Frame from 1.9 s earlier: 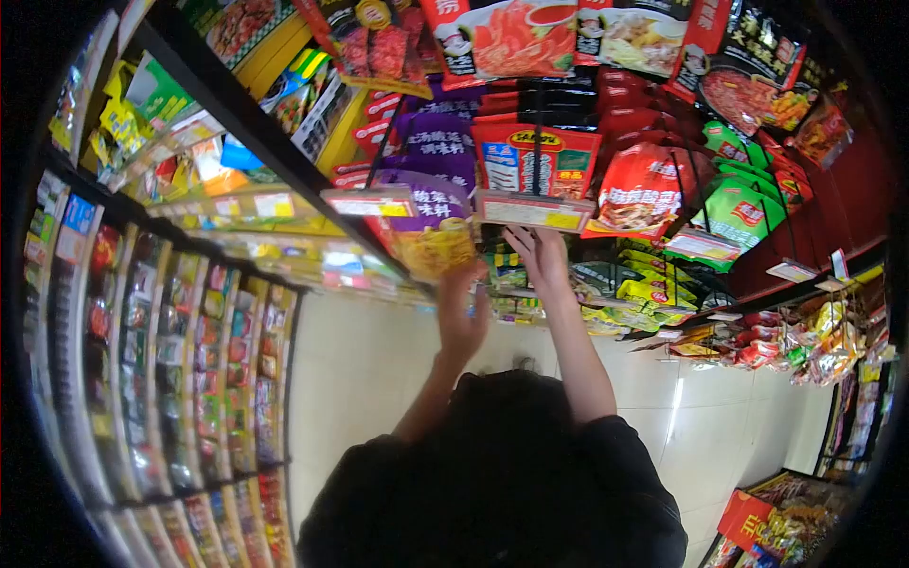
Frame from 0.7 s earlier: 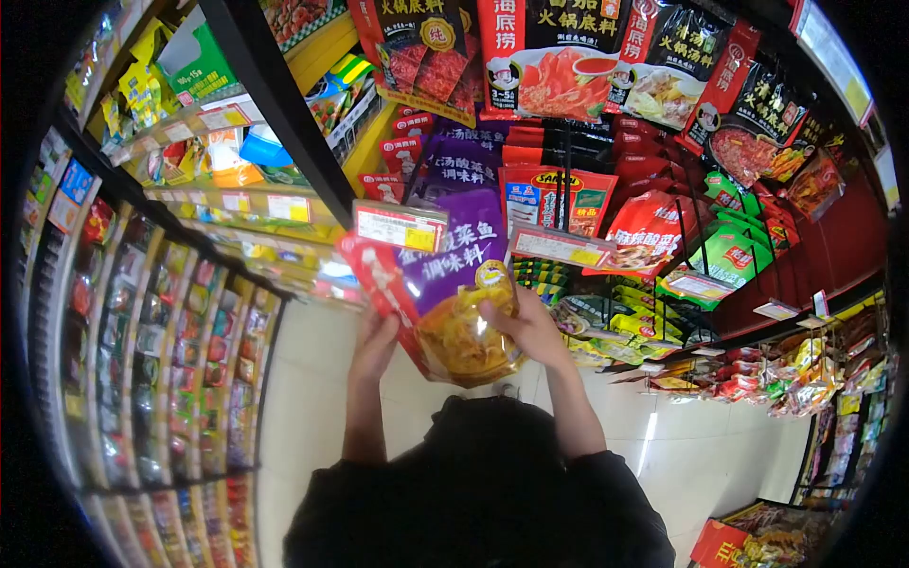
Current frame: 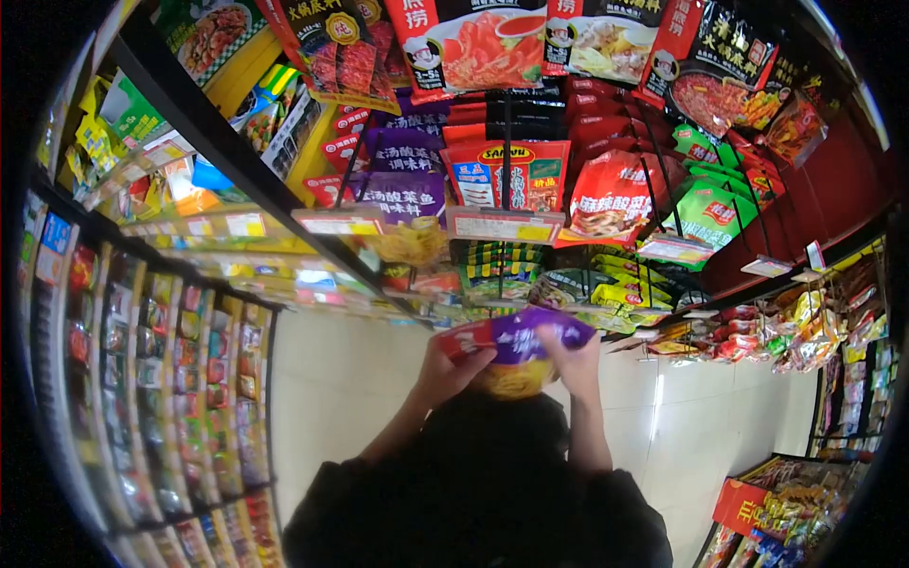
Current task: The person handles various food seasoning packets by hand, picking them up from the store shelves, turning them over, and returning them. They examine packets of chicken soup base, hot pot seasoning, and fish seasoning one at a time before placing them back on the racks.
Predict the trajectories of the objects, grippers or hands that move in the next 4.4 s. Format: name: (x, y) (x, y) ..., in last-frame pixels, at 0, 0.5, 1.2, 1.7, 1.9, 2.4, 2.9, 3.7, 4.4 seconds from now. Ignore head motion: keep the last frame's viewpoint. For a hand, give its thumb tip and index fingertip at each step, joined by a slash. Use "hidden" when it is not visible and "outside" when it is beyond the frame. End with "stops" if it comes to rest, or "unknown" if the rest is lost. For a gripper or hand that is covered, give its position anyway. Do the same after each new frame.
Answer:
purple golden-soup fish seasoning packet: (516, 349) (512, 264) (509, 190) stops
green pickled-pepper fish seasoning packet: (706, 222) (706, 222) (706, 222) (706, 222) (706, 222) (706, 222) (706, 222) (701, 234) (704, 262)
left hand: (485, 351)/(484, 336) (502, 229)/(481, 205) (499, 165)/(482, 140) (506, 317)/(513, 294) (466, 324)/(474, 312) (455, 311)/(453, 299) (514, 340)/(519, 337) (536, 351)/(539, 350) (543, 352)/(549, 352)
right hand: (537, 330)/(539, 318) (523, 237)/(527, 220) (526, 165)/(529, 168) (580, 301)/(575, 291) (610, 320)/(600, 314) (640, 311)/(634, 300) (628, 264)/(619, 246) (682, 290)/(674, 279) (679, 313)/(681, 299)

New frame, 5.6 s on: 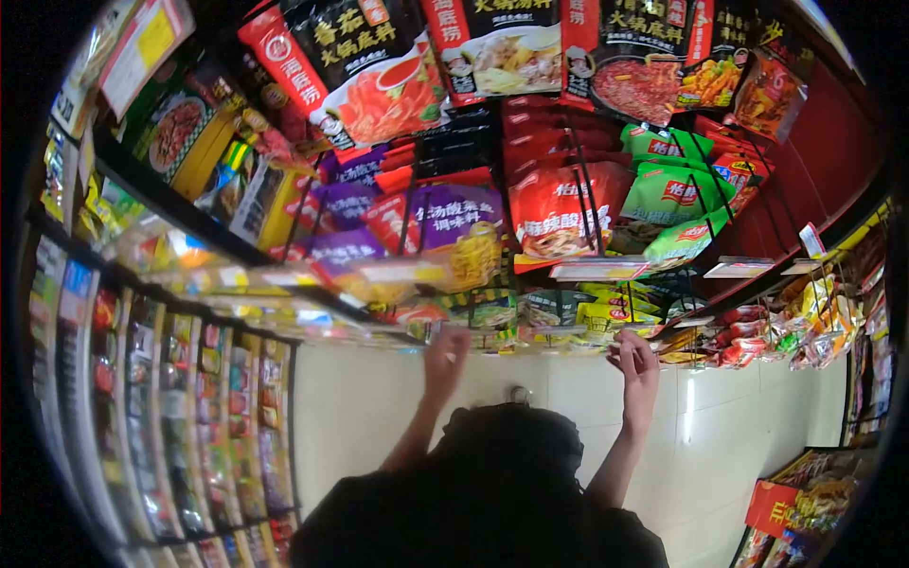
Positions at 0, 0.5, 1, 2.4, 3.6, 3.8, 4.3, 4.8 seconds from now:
left hand: (467, 340)/(466, 335) (450, 377)/(455, 371) (460, 398)/(461, 395) (475, 386)/(478, 383) (531, 272)/(522, 265) (525, 270)/(515, 252) (506, 333)/(503, 310) (501, 355)/(504, 338)
right hand: (627, 344)/(621, 334) (734, 254)/(726, 242) (654, 41)/(664, 49) (662, 41)/(676, 43) (627, 382)/(621, 376) (691, 381)/(691, 371) (790, 95)/(813, 107) (802, 111)/(789, 109)

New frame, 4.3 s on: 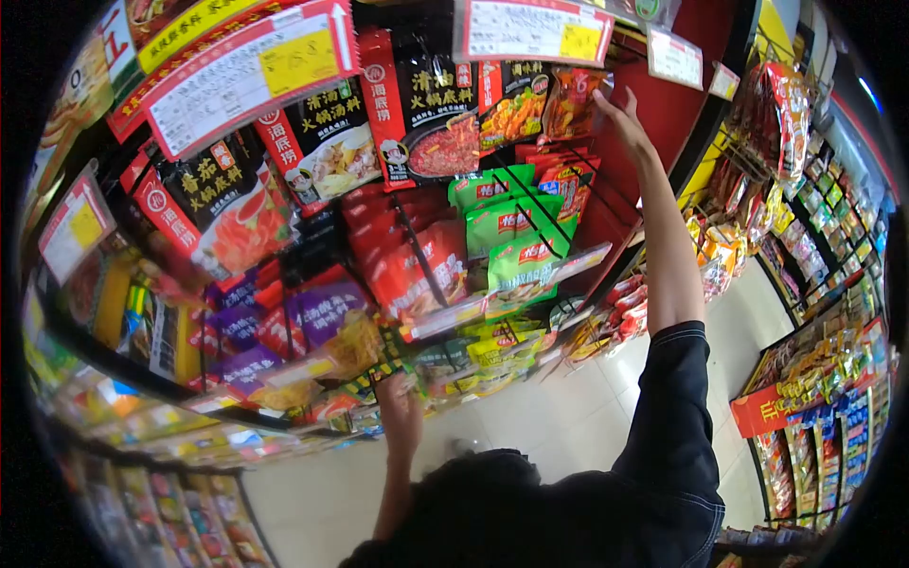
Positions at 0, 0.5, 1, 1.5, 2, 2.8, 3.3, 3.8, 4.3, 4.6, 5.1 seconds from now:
orange and black hot pot seasoning packet: (575, 99) (583, 101) (695, 164) (682, 237) (384, 421) (348, 390) (347, 369) (333, 335) (321, 339) stops
red spicy fish seasoning packet: (420, 275) (420, 275) (420, 275) (420, 275) (420, 275) (420, 275) (420, 275) (420, 275) (420, 275) (420, 275) (428, 296)
left hand: (410, 395)/(398, 377) (414, 415)/(409, 400) (424, 425)/(422, 410) (418, 432)/(419, 424) (344, 414)/(346, 400) (309, 361)/(297, 348) (308, 354)/(306, 338) (313, 330)/(305, 309) (417, 427)/(405, 405) (439, 443)/(442, 424) (445, 442)/(446, 428)
right hand: (594, 93)/(625, 90) (607, 103)/(596, 106) (708, 171)/(686, 167) (706, 247)/(689, 231) (416, 415)/(421, 411) (384, 390)/(388, 375) (381, 375)/(382, 359) (360, 342)/(367, 323) (449, 332)/(450, 321) (449, 326)/(441, 319) (454, 335)/(439, 332)

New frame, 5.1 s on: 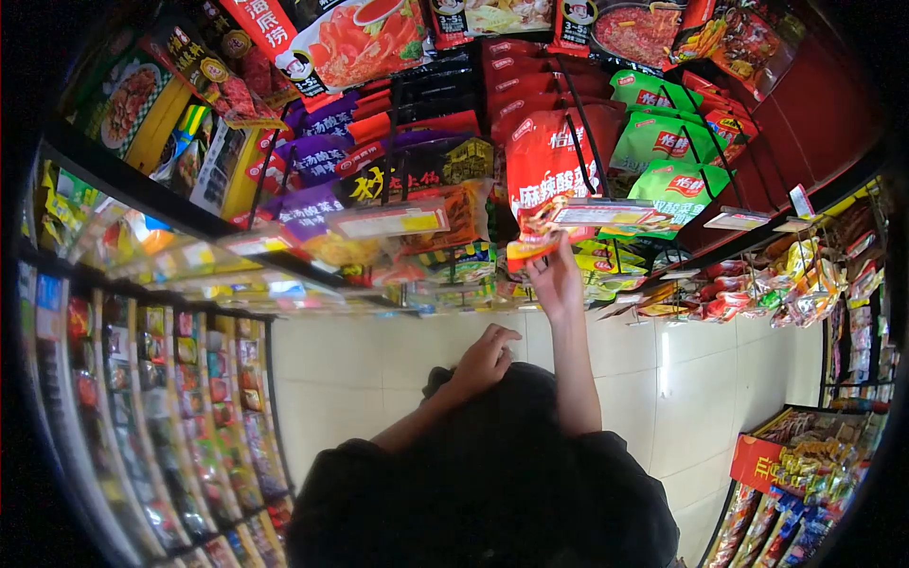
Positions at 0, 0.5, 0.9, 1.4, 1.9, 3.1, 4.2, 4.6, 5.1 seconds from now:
red spicy fish seasoning packet: (555, 185) (560, 247) (570, 283) (555, 339) (678, 322) (842, 154) (841, 165) (807, 106) (761, 53)
left hand: (508, 352)/(515, 338) (516, 298)/(514, 276) (538, 326)/(537, 307) (521, 365)/(524, 354) (620, 372)/(622, 343) (612, 380)/(626, 360) (602, 375)/(615, 356) (600, 373)/(612, 355) (577, 364)/(588, 347)
right hand: (566, 239)/(549, 229) (550, 307)/(558, 278) (557, 346)/(575, 310) (657, 376)/(685, 332) (692, 321)/(730, 286) unknown

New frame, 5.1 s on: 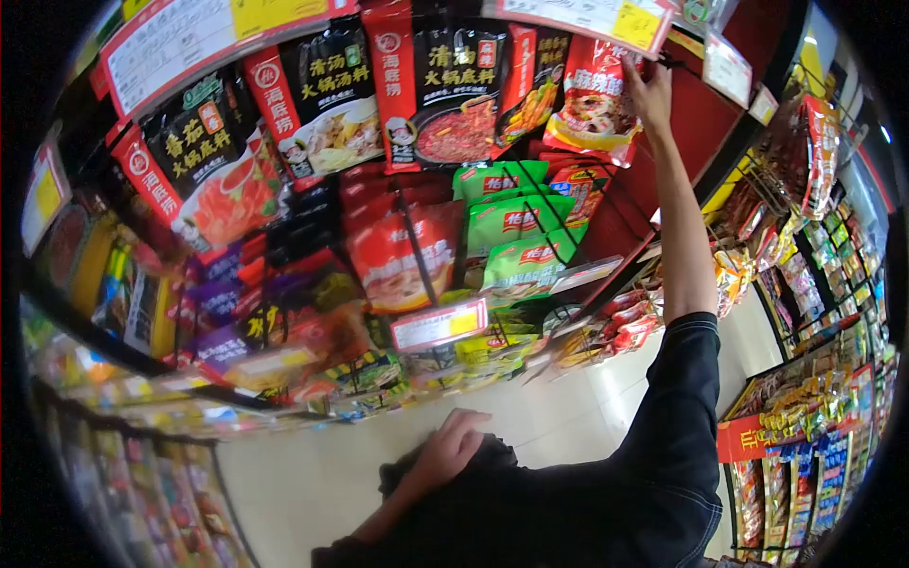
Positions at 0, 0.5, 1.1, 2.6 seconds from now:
left hand: (479, 437)/(485, 421) (446, 425)/(451, 417) (440, 436)/(446, 435) (444, 433)/(449, 433)
right hand: (623, 58)/(641, 40) (688, 128)/(683, 108) (541, 314)/(540, 304) (540, 304)/(527, 301)

